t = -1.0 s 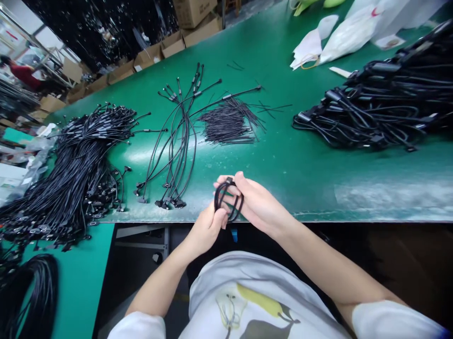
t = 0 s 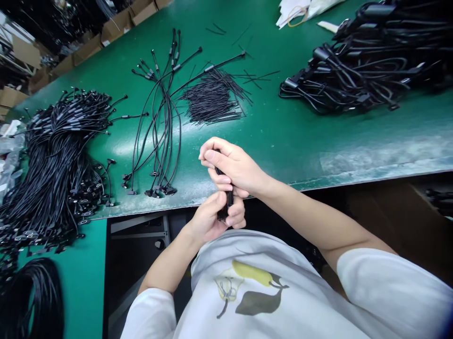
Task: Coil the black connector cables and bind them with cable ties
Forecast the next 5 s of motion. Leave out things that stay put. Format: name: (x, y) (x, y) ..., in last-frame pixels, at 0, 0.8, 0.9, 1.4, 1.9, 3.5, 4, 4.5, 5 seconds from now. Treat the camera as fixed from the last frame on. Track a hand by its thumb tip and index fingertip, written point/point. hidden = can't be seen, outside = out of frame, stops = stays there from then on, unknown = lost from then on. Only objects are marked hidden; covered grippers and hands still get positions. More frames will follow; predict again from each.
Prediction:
black connector cable: (226, 193) (227, 180) (229, 181) (231, 176) (210, 157) (216, 177) (222, 171) (228, 177) (232, 183)
left hand: (227, 190)/(242, 197) (230, 182)/(232, 188) (229, 183)/(231, 190) (227, 173)/(230, 186) (208, 161)/(216, 170) (215, 177)/(217, 166) unknown
right hand: (203, 152)/(206, 157) (239, 172)/(233, 173) (239, 179)/(239, 181) (235, 150)/(239, 147) (275, 61)/(277, 57) (216, 185)/(222, 183) (227, 175)/(234, 183) (234, 178)/(243, 187) (225, 197)/(234, 208)

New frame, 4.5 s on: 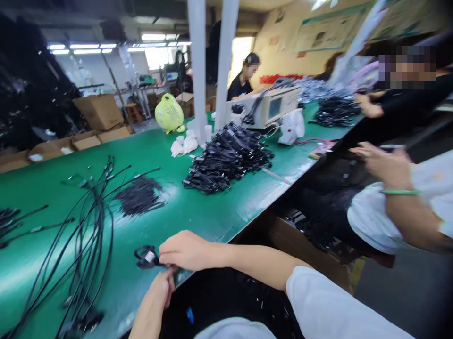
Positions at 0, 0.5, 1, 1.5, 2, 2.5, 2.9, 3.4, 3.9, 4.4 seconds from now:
black connector cable: (156, 260) (161, 265) (157, 263) (154, 265) (154, 264) (154, 262) (158, 265) (151, 258) (144, 258) (148, 261)
thin black cable tie: hidden hidden hidden (157, 259) (156, 260) (155, 261) (155, 262) (143, 258) (141, 256) (143, 260)
left hand: (172, 278)/(181, 276) (159, 275)/(166, 257) (157, 283)/(146, 253) (145, 279)/(142, 257) (151, 276)/(145, 250) (149, 271)/(145, 248) (142, 274)/(140, 262) (128, 269)/(128, 256) (128, 262)/(128, 253) (133, 257)/(137, 244)
right hand: (161, 259)/(171, 265) (155, 284)/(169, 295) (160, 268)/(164, 254) (168, 258)/(175, 253) (159, 271)/(153, 257) (154, 271)/(162, 262) (164, 272)/(157, 262) (168, 265)/(163, 254) (165, 258)/(162, 251) (164, 261)/(162, 261)

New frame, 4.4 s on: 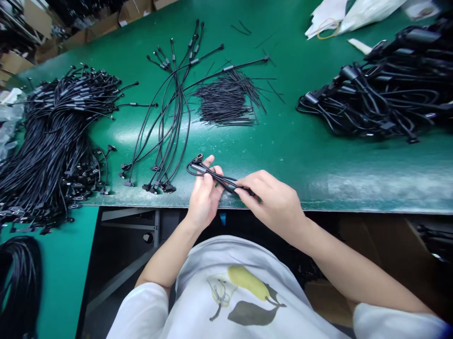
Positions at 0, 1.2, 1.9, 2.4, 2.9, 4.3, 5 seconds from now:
black connector cable: (221, 180) (204, 175) (225, 176) (235, 169) (215, 165) (361, 53) hidden
black connector cable: (151, 105) (151, 105) (151, 105) (151, 105) (151, 105) (143, 111) (140, 115)
left hand: (209, 169)/(212, 158) (213, 173)/(213, 174) (241, 189)/(241, 199) (244, 186)/(243, 188) (210, 150)/(219, 156) (153, 162)/(153, 157) (97, 177)/(107, 176)
right hand: (239, 189)/(236, 188) (223, 191)/(223, 192) (217, 183)/(216, 158) (228, 177)/(229, 157) (232, 183)/(232, 159) (307, 80)/(292, 77) (155, 45)/(161, 50)

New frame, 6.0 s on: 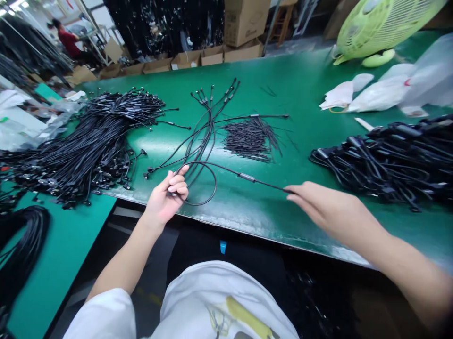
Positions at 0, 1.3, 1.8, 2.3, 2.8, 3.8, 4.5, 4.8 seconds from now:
black connector cable: (211, 168) (242, 188) (240, 195) (243, 195) (248, 191) (222, 171) (252, 196) (262, 194)
left hand: (179, 171)/(187, 169) (224, 185)/(231, 194) (234, 203)/(233, 211) (242, 212)/(248, 218) (240, 191)/(251, 202) (221, 179)/(228, 184) (245, 210)/(251, 223) (248, 208)/(250, 223)
right hand: (287, 201)/(282, 201) (246, 185)/(246, 185) (245, 183)/(241, 192) (240, 175)/(244, 172) (258, 157)/(253, 157) (225, 201)/(221, 196) (261, 167)/(241, 185) (279, 164)/(253, 185)

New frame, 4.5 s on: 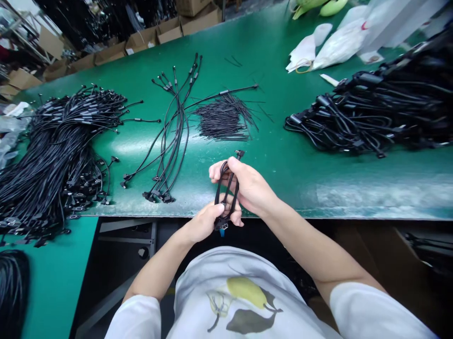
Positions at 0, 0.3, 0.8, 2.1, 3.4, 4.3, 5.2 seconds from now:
black connector cable: (227, 191) (235, 188) (236, 188) (231, 177) (212, 180) (234, 192) (239, 210)
left hand: (227, 203)/(237, 212) (229, 200)/(237, 212) (233, 197)/(240, 203) (228, 184)/(231, 197) (211, 178)/(224, 182) (184, 213)/(188, 208) (234, 231)/(246, 234)
right hand: (232, 154)/(218, 177) (249, 148)/(230, 175) (249, 153)/(233, 174) (257, 167)/(253, 156) (237, 182)/(234, 178) (270, 195)/(262, 194) (254, 219)/(261, 220)

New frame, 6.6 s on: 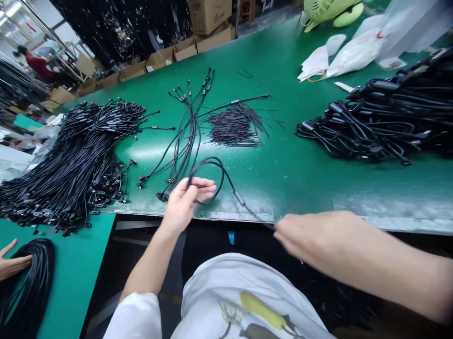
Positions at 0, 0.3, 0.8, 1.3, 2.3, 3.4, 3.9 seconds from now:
black connector cable: (216, 176) (243, 194) (240, 184) (250, 196) (257, 211) (249, 185) (265, 203)
left hand: (199, 189)/(206, 183) (239, 208)/(246, 212) (233, 186)/(242, 197) (254, 215)/(255, 208) (258, 208)/(267, 221) (253, 194)/(253, 204) (265, 204)/(269, 218)
right hand: (278, 236)/(294, 251) (255, 197)/(261, 201) (256, 172)/(248, 165) (250, 178)/(244, 181) (270, 167)/(249, 188) (251, 193)/(240, 172) (269, 169)/(260, 185)

